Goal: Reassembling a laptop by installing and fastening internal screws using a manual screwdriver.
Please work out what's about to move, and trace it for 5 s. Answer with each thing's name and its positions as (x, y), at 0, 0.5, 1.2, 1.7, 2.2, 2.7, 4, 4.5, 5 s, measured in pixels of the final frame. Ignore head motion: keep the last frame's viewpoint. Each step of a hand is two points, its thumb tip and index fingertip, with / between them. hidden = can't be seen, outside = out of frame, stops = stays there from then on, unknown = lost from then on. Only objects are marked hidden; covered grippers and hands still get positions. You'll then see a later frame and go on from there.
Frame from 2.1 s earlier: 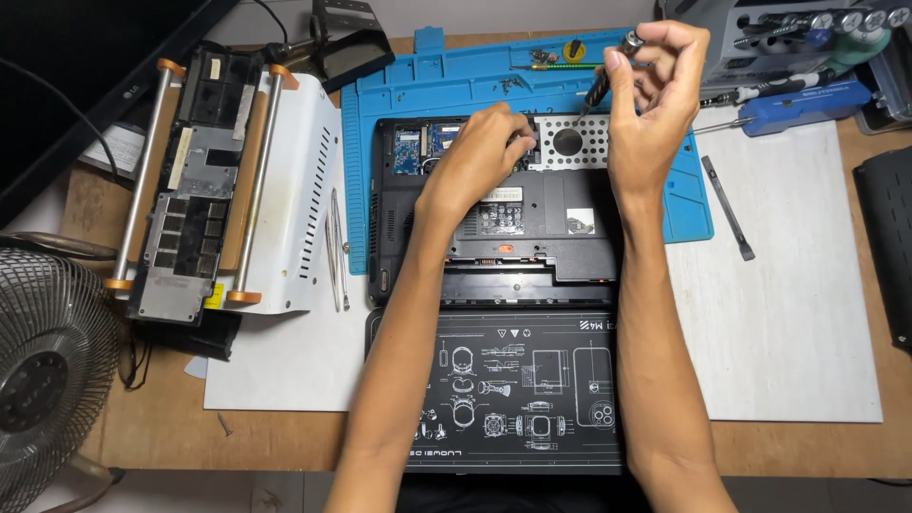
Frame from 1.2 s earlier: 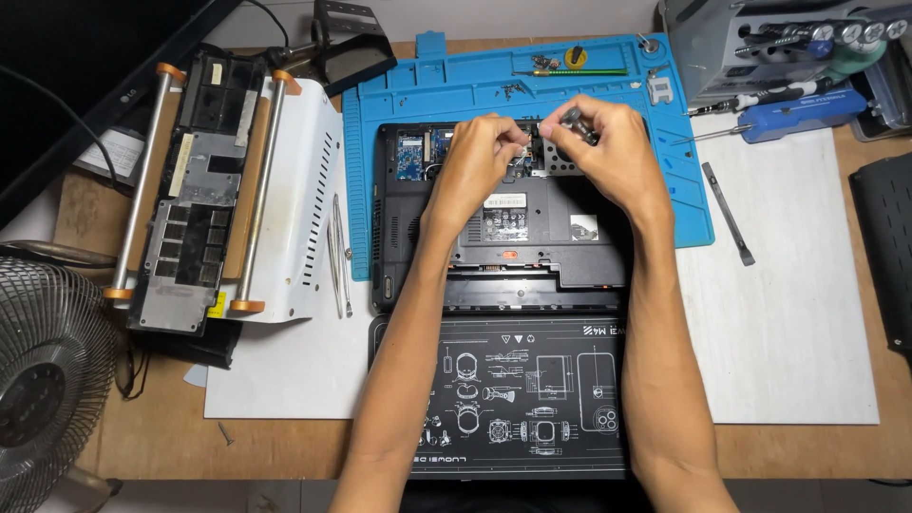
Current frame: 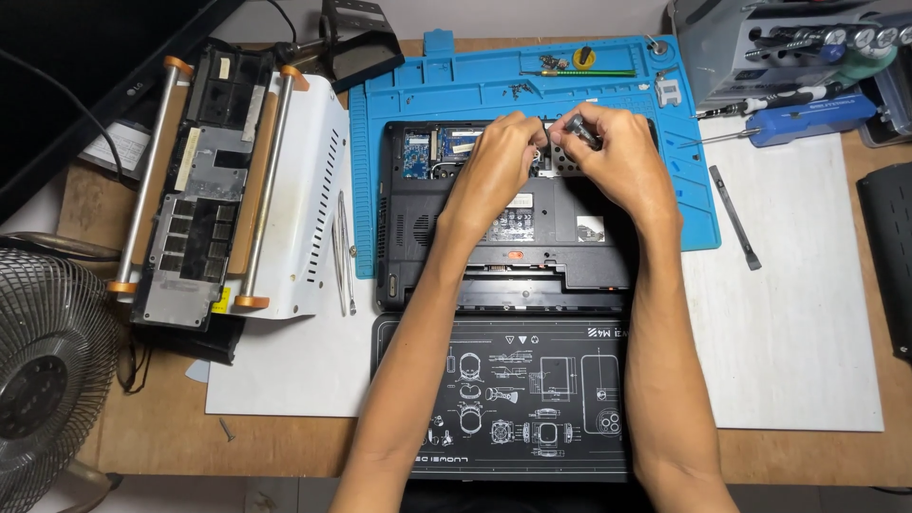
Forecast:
black precision screwdriver with silver cap: (581, 131) (583, 128) (571, 139) (568, 138) (569, 140) (578, 140) (574, 149) (572, 150) (541, 154)
left hand: (529, 150)/(542, 150) (523, 152)/(540, 138) (536, 154)/(539, 147) (540, 156)/(536, 157) (533, 153)/(523, 166) stops
right hand: (559, 141)/(553, 135) (560, 132)/(554, 137) (551, 151)/(546, 143) (551, 153)/(548, 146) (559, 153)/(558, 153) (562, 152)/(552, 148) (569, 159)/(548, 155) (566, 162)/(546, 156) (547, 168)/(541, 163)

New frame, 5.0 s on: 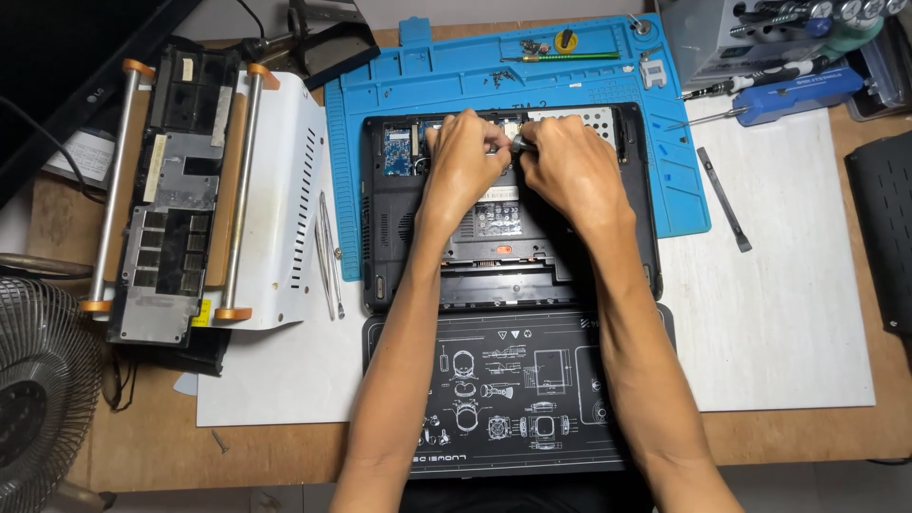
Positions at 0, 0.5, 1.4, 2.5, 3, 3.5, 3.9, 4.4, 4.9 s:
black precision screwdriver with silver cap: (526, 145) (531, 143) (531, 145) (590, 94) (583, 74) (520, 78) (426, 83) (413, 69) (421, 81)
left hand: (506, 155)/(511, 153) (512, 160)/(509, 164) (511, 150)/(508, 165) (469, 121)/(484, 114) (410, 106)/(427, 99) (354, 105)/(375, 94) (352, 104)/(368, 99) (359, 111)/(370, 107) (361, 111)/(368, 109)
right hand: (532, 159)/(526, 154) (536, 158)/(529, 152) (531, 159)/(528, 151) (593, 100)/(575, 108) (574, 84)/(580, 72) (517, 78)/(530, 75) (422, 83)/(432, 76) (411, 66)/(419, 59) (432, 81)/(434, 64)

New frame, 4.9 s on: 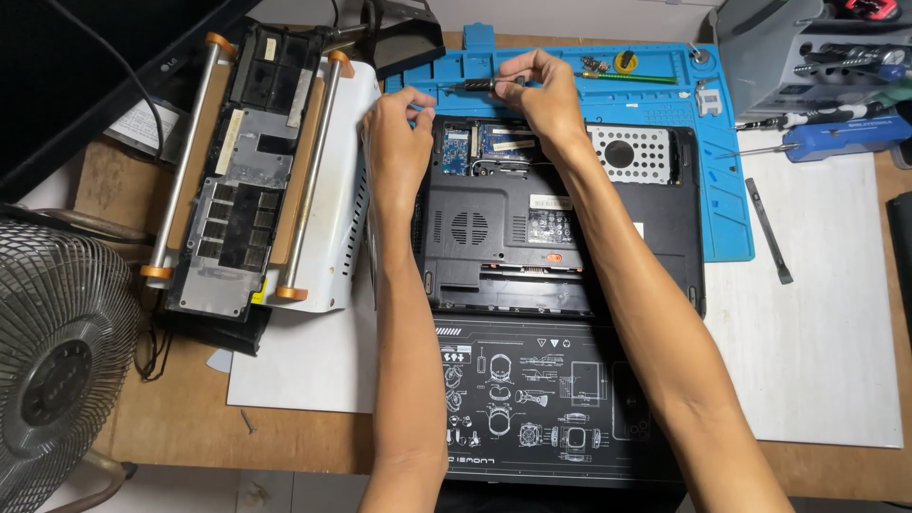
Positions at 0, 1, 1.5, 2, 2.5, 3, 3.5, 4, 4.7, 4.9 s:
black precision screwdriver with silver cap: (487, 86) (551, 102) (598, 96) (607, 85) (619, 81) (640, 67) stops
left hand: (429, 108)/(435, 106) (512, 113)/(513, 115) (555, 114)/(552, 122) (563, 93)/(559, 102) (560, 89)/(564, 101) (551, 75)/(554, 80) (549, 79)/(554, 76) (553, 82)/(557, 84) (561, 88)/(563, 92) (571, 91)/(572, 98)
right hand: (498, 86)/(502, 70) (565, 86)/(566, 89) (610, 85)/(605, 75) (628, 73)/(627, 72) (642, 68)/(639, 67) (670, 63)/(659, 52) (670, 61)/(663, 50) (663, 63)/(657, 54) (666, 60)/(660, 54) (665, 58)/(667, 58)

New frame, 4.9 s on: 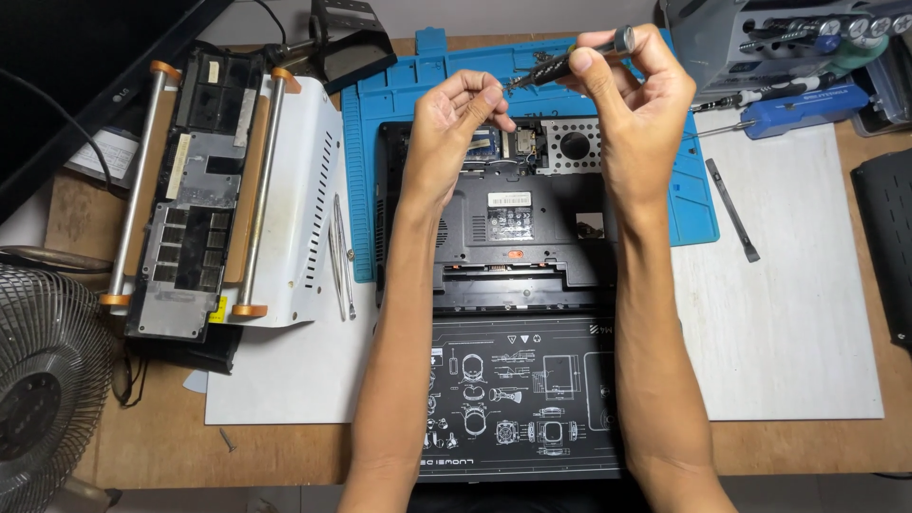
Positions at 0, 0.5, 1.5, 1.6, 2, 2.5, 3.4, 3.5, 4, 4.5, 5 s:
black precision screwdriver with silver cap: (564, 64) (591, 106) (560, 135) (561, 135) (562, 135) (562, 134) (554, 136) (554, 137) (551, 138) (553, 135) (557, 133)
left hand: (502, 89)/(506, 95) (532, 96)/(547, 84) (538, 123)/(552, 121) (538, 123)/(555, 122) (545, 131)/(557, 131) (561, 158)/(561, 136) (586, 161)/(587, 119) (584, 165)/(567, 132) (586, 162)/(572, 134) (568, 158)/(552, 141) (558, 147)/(560, 152)
right hand: (580, 49)/(585, 48) (583, 105)/(604, 103) (554, 139)/(579, 133) (554, 137)/(580, 132) (561, 136)/(577, 133) (547, 137)/(586, 131) (551, 130)/(556, 123) (548, 129)/(558, 127) (545, 131)/(557, 127) (543, 128)/(558, 126) (547, 125)/(563, 123)

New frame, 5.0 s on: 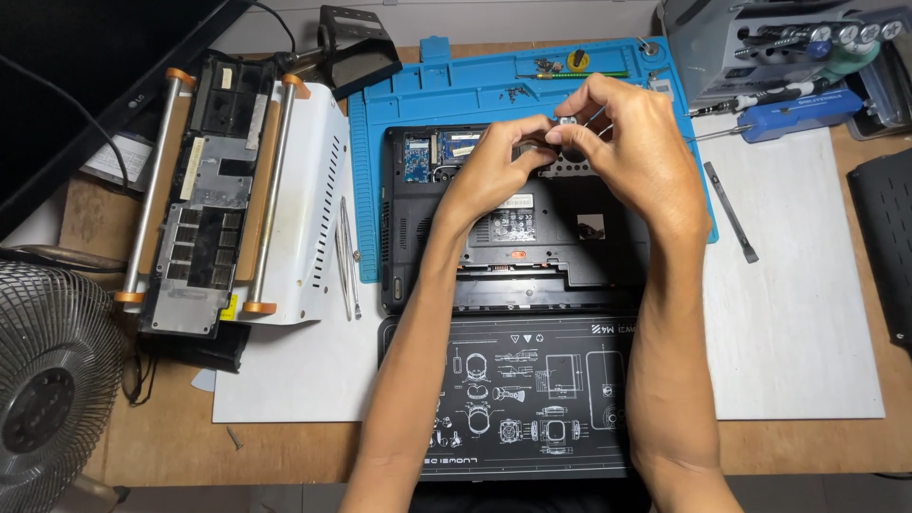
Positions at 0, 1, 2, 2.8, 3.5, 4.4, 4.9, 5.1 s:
black precision screwdriver with silver cap: (559, 137) (565, 136) (567, 132) (672, 195) (714, 195) (726, 196) (751, 200) (750, 244)
left hand: (559, 151)/(561, 156) (580, 154)/(554, 145) (558, 159)/(567, 143) (625, 206)/(635, 192) (655, 180)/(653, 165) (657, 175)/(656, 166) (676, 192)/(681, 168) (662, 192)/(672, 195)
right hand: (548, 130)/(564, 127) (549, 134)/(578, 127) (555, 126)/(577, 122) (696, 190)/(693, 188) (752, 200)/(744, 198) (762, 202)/(757, 195) (786, 207)/(793, 194) (767, 242)/(843, 239)

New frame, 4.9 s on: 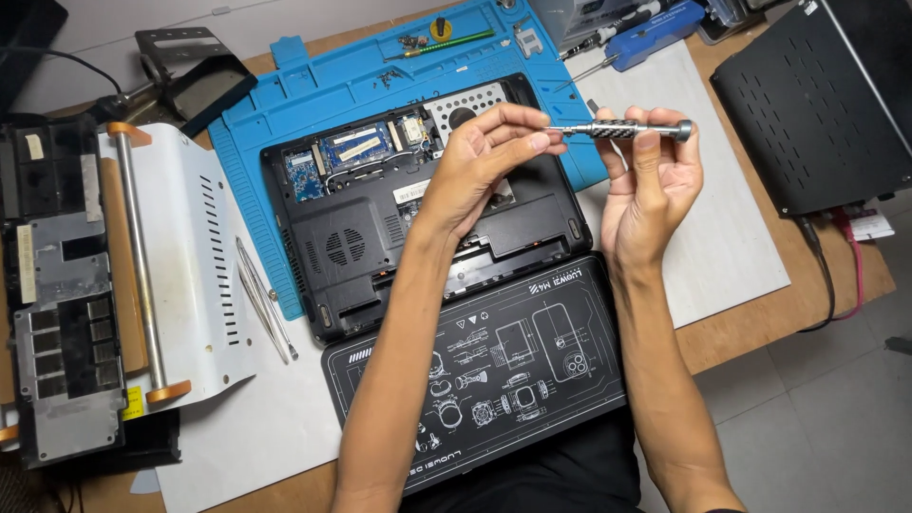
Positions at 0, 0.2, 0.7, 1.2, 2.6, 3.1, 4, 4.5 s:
black precision screwdriver with silver cap: (620, 130) (629, 173) (600, 238) (592, 244) (584, 244) (588, 255) stops
left hand: (551, 142)/(550, 116) (535, 146)/(549, 145) (546, 208)/(555, 216) (546, 208)/(552, 220) stops
right hand: (652, 128)/(656, 113) (642, 167)/(703, 146) (600, 239)/(624, 234) (583, 246)/(612, 242) (570, 249)/(601, 239) (571, 260)/(615, 252) stops

